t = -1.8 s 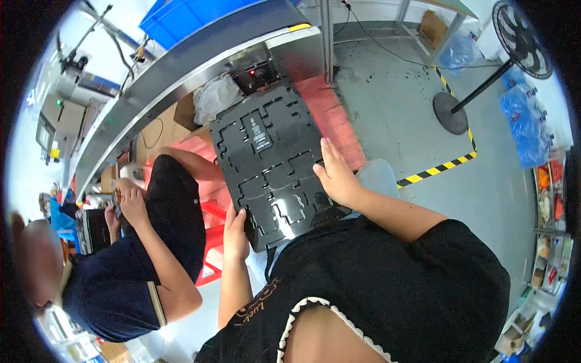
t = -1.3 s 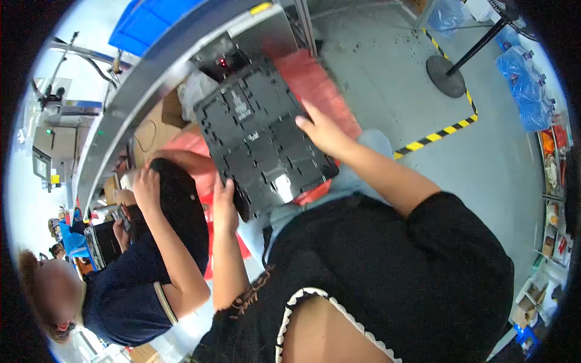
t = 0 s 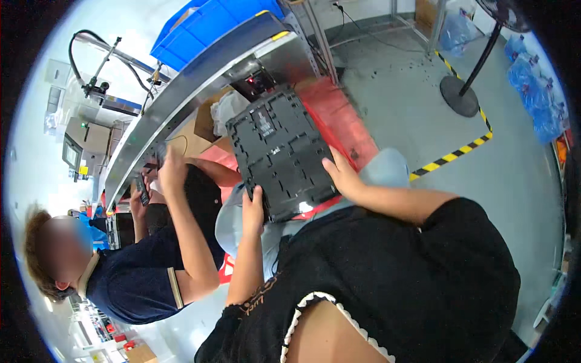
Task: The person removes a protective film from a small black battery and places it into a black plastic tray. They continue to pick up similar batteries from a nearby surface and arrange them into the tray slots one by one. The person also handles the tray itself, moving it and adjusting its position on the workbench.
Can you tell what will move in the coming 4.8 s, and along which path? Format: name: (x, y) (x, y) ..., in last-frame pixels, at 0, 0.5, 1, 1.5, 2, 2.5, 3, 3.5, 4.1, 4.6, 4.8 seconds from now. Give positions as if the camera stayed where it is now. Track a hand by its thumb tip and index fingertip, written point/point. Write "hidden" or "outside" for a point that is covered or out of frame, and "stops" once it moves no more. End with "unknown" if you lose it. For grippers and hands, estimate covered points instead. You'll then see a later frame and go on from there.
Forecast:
black plastic tray: (282, 154) (295, 153) (294, 154) (291, 179) (296, 162) (293, 150) (291, 150) (290, 152) (284, 146) stops
small black battery: hidden hidden hidden hidden (140, 139) (304, 105) (298, 108) (284, 110) stops
small black battery: hidden hidden hidden hidden (132, 147) (297, 106) (293, 108) (268, 171) (264, 178) stops
left hand: (258, 186)/(255, 182) (270, 189)/(261, 186) (272, 188)/(259, 184) (277, 181)/(264, 181) (279, 181)/(266, 180) (269, 186)/(261, 180) (265, 186)/(261, 182) (257, 188)/(258, 183) (277, 190)/(254, 172) (278, 191)/(265, 174) (268, 170)/(249, 156)
right hand: (323, 161)/(328, 144) (338, 146)/(341, 129) (195, 122)/(196, 114) (132, 164)/(154, 156) (138, 135)/(141, 133) (300, 96)/(306, 93) (295, 99)/(301, 98) (266, 161)/(264, 150) (288, 121)/(273, 99) (297, 125)/(294, 117) (285, 139)/(282, 124)

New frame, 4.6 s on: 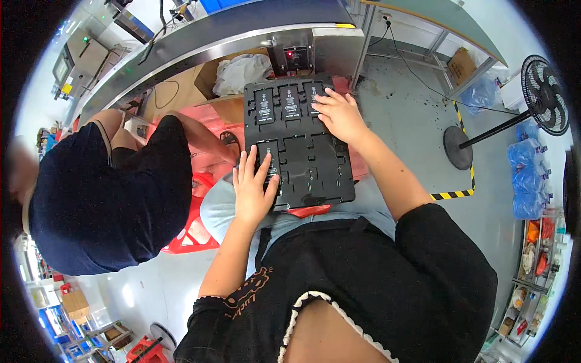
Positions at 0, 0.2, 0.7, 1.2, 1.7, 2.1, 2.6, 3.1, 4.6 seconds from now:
small black battery: hidden hidden (152, 39) (197, 25) (228, 70) (278, 146) hidden hidden (296, 150)
small black battery: hidden hidden hidden (128, 65) (128, 65) (128, 65) (128, 65) (128, 65) (324, 142)
left hand: (275, 178)/(268, 156) (275, 153)/(259, 131) (303, 165)/(288, 137) (310, 169)/(295, 142) (307, 170)/(291, 138) (268, 152)/(255, 129) (303, 165)/(295, 135) (312, 170)/(305, 144) (262, 145)/(254, 130)
right hand: (317, 118)/(316, 108) (302, 128)/(305, 111) (283, 91)/(279, 75) (202, 30)/(194, 6) (220, 25)/(203, 3) (315, 169)/(283, 132) (314, 178)/(302, 150) (220, 32)/(206, 12) (321, 169)/(318, 151)

